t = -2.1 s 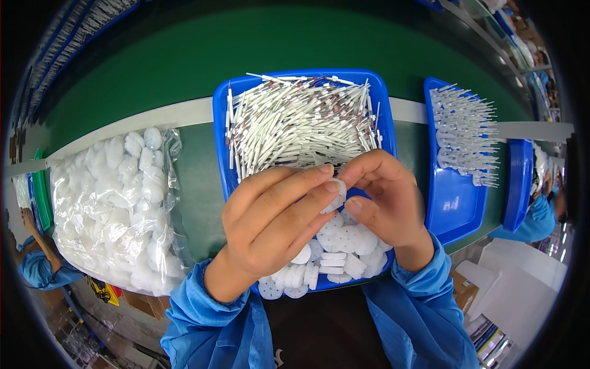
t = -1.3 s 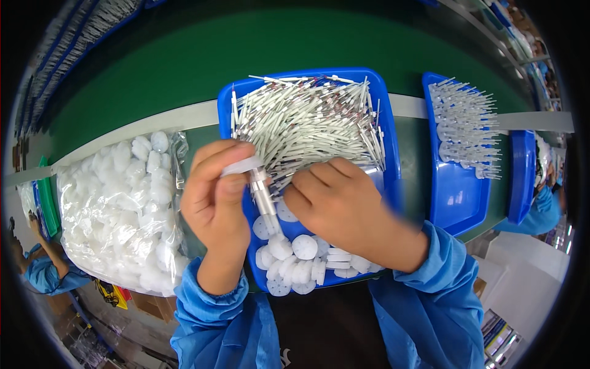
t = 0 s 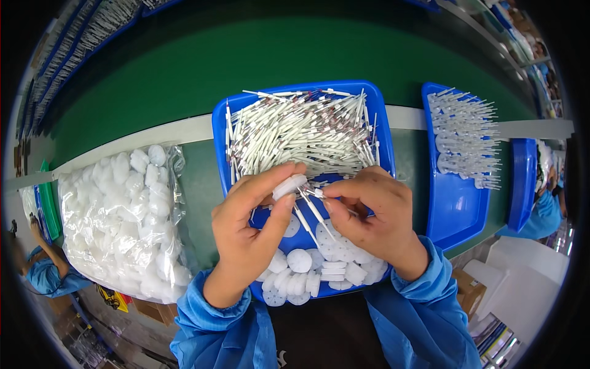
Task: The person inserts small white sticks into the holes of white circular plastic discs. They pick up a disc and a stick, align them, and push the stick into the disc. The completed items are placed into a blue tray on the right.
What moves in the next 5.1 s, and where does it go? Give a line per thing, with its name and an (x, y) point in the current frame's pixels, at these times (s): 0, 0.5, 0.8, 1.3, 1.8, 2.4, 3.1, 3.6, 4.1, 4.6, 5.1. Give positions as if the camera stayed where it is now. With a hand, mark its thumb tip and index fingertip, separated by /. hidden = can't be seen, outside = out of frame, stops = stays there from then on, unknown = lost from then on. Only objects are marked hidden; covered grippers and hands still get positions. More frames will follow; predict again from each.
white plastic disc with sticks: (289, 186) (303, 193) (303, 195) (313, 205) (320, 211) (279, 198) (289, 184) (305, 194) (308, 200) (320, 213) (293, 205)
small white stick: (327, 196) (320, 188) (318, 188) hidden hidden hidden hidden hidden hidden hidden hidden
small white stick: hidden hidden hidden hidden hidden (354, 186) (332, 200) (321, 191) (333, 200) hidden hidden
left hand: (292, 200)/(292, 168) (296, 201)/(304, 176) (307, 212)/(302, 181) (314, 219)/(310, 192) (320, 226)/(319, 193) (269, 198)/(280, 169) (286, 202)/(291, 170) (297, 210)/(304, 178) (317, 216)/(310, 175) (322, 229)/(326, 192) (307, 226)/(311, 192)
right hand: (325, 205)/(328, 194) (319, 200)/(328, 191) (319, 201)/(327, 189) (325, 215)/(322, 184) (328, 213)/(327, 188) (366, 190)/(363, 183) (336, 209)/(326, 192) (325, 200)/(331, 191) (326, 205)/(329, 187) (334, 210)/(336, 191) (338, 218)/(342, 209)

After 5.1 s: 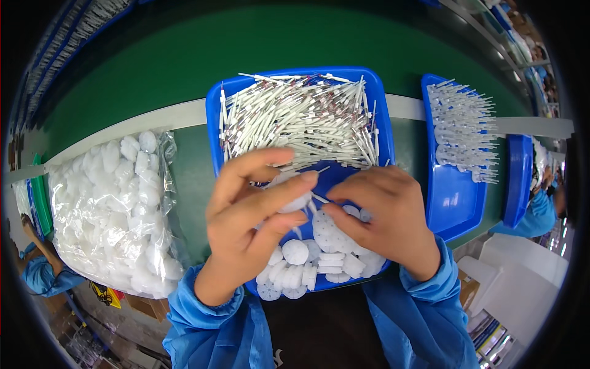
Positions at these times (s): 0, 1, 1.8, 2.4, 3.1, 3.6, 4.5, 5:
white plastic disc with sticks: (289, 192) (298, 177) (308, 189) (314, 198) (321, 195) (328, 198) (390, 195) (470, 175)
small white stick: (323, 200) (325, 186) (320, 183) hidden hidden hidden hidden hidden
left hand: (304, 215)/(309, 178) (287, 192)/(295, 162) (299, 203)/(304, 172) (313, 213)/(320, 179) (310, 215)/(328, 177) (312, 218)/(329, 174) (296, 216)/(299, 187) (297, 223)/(306, 205)
right hand: (335, 207)/(340, 198) (328, 197)/(327, 181) (322, 192)/(330, 180) (328, 204)/(326, 177) (332, 204)/(333, 184) (338, 206)/(342, 193) (391, 201)/(400, 192) (468, 181)/(469, 187)

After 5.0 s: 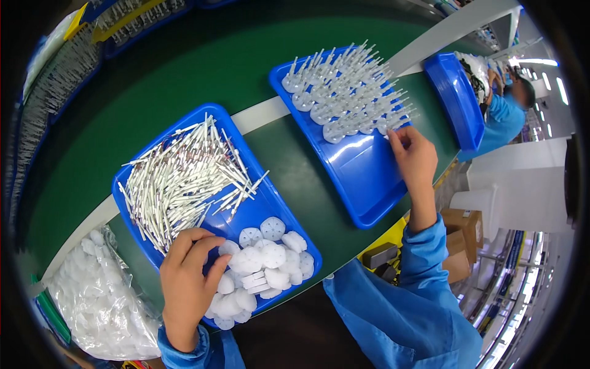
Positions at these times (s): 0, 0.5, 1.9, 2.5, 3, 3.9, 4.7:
white perforated plastic disc: hidden (234, 251) (192, 224) (189, 226) (188, 224) (197, 236) (210, 242)
small white stick: hidden hidden (216, 229) (227, 218) (218, 226) (204, 226) hidden
left hand: (221, 259)/(218, 242) (235, 267)/(227, 238) (195, 240)/(185, 211) (195, 236)/(182, 208) (193, 236)/(173, 209) (209, 249)/(189, 222) (218, 254)/(200, 223)
right hand: (393, 137)/(399, 142) (328, 188)/(325, 179) (228, 232)/(209, 223) (231, 225)/(216, 214) (220, 233)/(206, 220) (216, 230)/(207, 220) (219, 243)/(210, 223)

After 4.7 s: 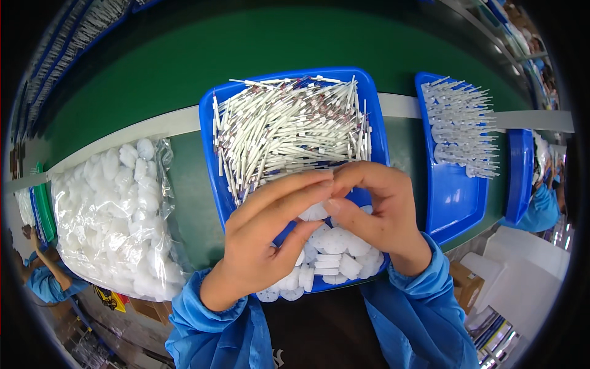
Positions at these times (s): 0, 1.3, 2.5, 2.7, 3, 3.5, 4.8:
white perforated plastic disc: (314, 208) (293, 191) (304, 192) (300, 196) (303, 200) (314, 206) (290, 190)
small white stick: hidden (324, 200) (319, 188) (316, 189) (320, 194) hidden hidden
left hand: (312, 222)/(322, 184) (294, 200)/(298, 173) (290, 205)/(302, 177) (293, 213)/(298, 181) (315, 219)/(301, 174) (313, 220)/(316, 187) (294, 200)/(297, 167)
right hand: (322, 212)/(324, 188) (324, 207)/(324, 190) (323, 197)/(332, 186) (323, 201)/(328, 185) (323, 207)/(327, 186) (324, 214)/(322, 185) (347, 205)/(344, 194)

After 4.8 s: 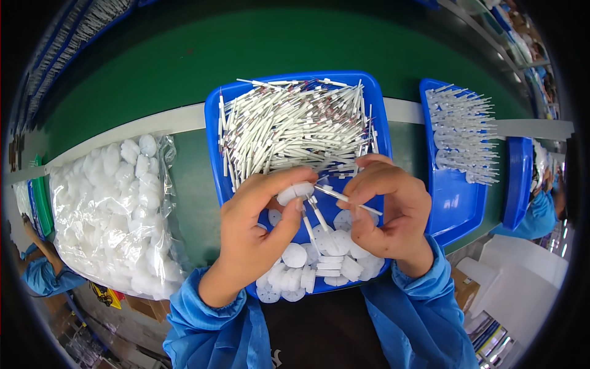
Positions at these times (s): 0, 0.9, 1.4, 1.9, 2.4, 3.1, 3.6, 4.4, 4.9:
white perforated plastic disc: (295, 192) (294, 185) (303, 192) (303, 194) (315, 200) (324, 207) (324, 205) (303, 219) (295, 193)
small white stick: (348, 199) (338, 197) (322, 194) (318, 186) hidden hidden hidden hidden hidden
left hand: (298, 202)/(303, 169) (293, 200)/(297, 167) (294, 199)/(303, 172) (302, 210)/(303, 177) (314, 216)/(318, 183) (317, 222)/(330, 189) (319, 222)/(323, 188) (313, 238)/(318, 207) (293, 205)/(303, 175)
right hand: (351, 209)/(350, 198) (333, 204)/(333, 189) (317, 207)/(327, 193) (321, 199)/(329, 183) (330, 208)/(328, 182) (335, 217)/(335, 185) (335, 215)/(338, 186) (385, 199)/(387, 188) (359, 181)/(366, 178)

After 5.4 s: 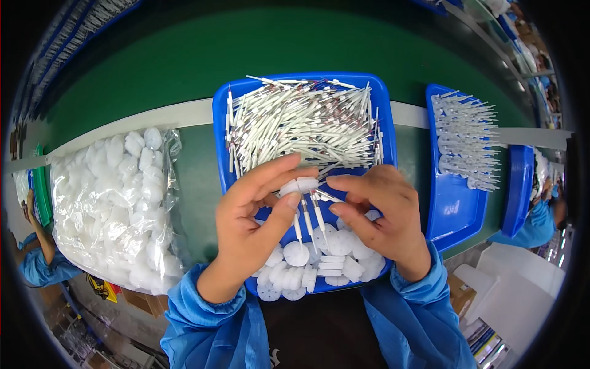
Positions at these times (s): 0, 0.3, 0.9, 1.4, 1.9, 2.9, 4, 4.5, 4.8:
white perforated plastic disc: (299, 185) (298, 184) (311, 187) (315, 187) (320, 202) (328, 213) (297, 192) (298, 181) (300, 180)
small white stick: (335, 199) (334, 197) (327, 185) (331, 183) hidden hidden hidden hidden hidden
left hand: (297, 198)/(303, 165) (299, 200)/(305, 168) (306, 205)/(312, 172) (316, 209)/(311, 169) (312, 216)/(319, 188) (325, 224)/(330, 201) (282, 214)/(305, 176) (289, 197)/(298, 168) (290, 197)/(303, 168)
right hand: (334, 209)/(332, 191) (336, 208)/(336, 193) (329, 195)/(339, 186) (329, 196)/(338, 181) (330, 211)/(334, 182) (335, 217)/(337, 190) (333, 208)/(333, 193) stops

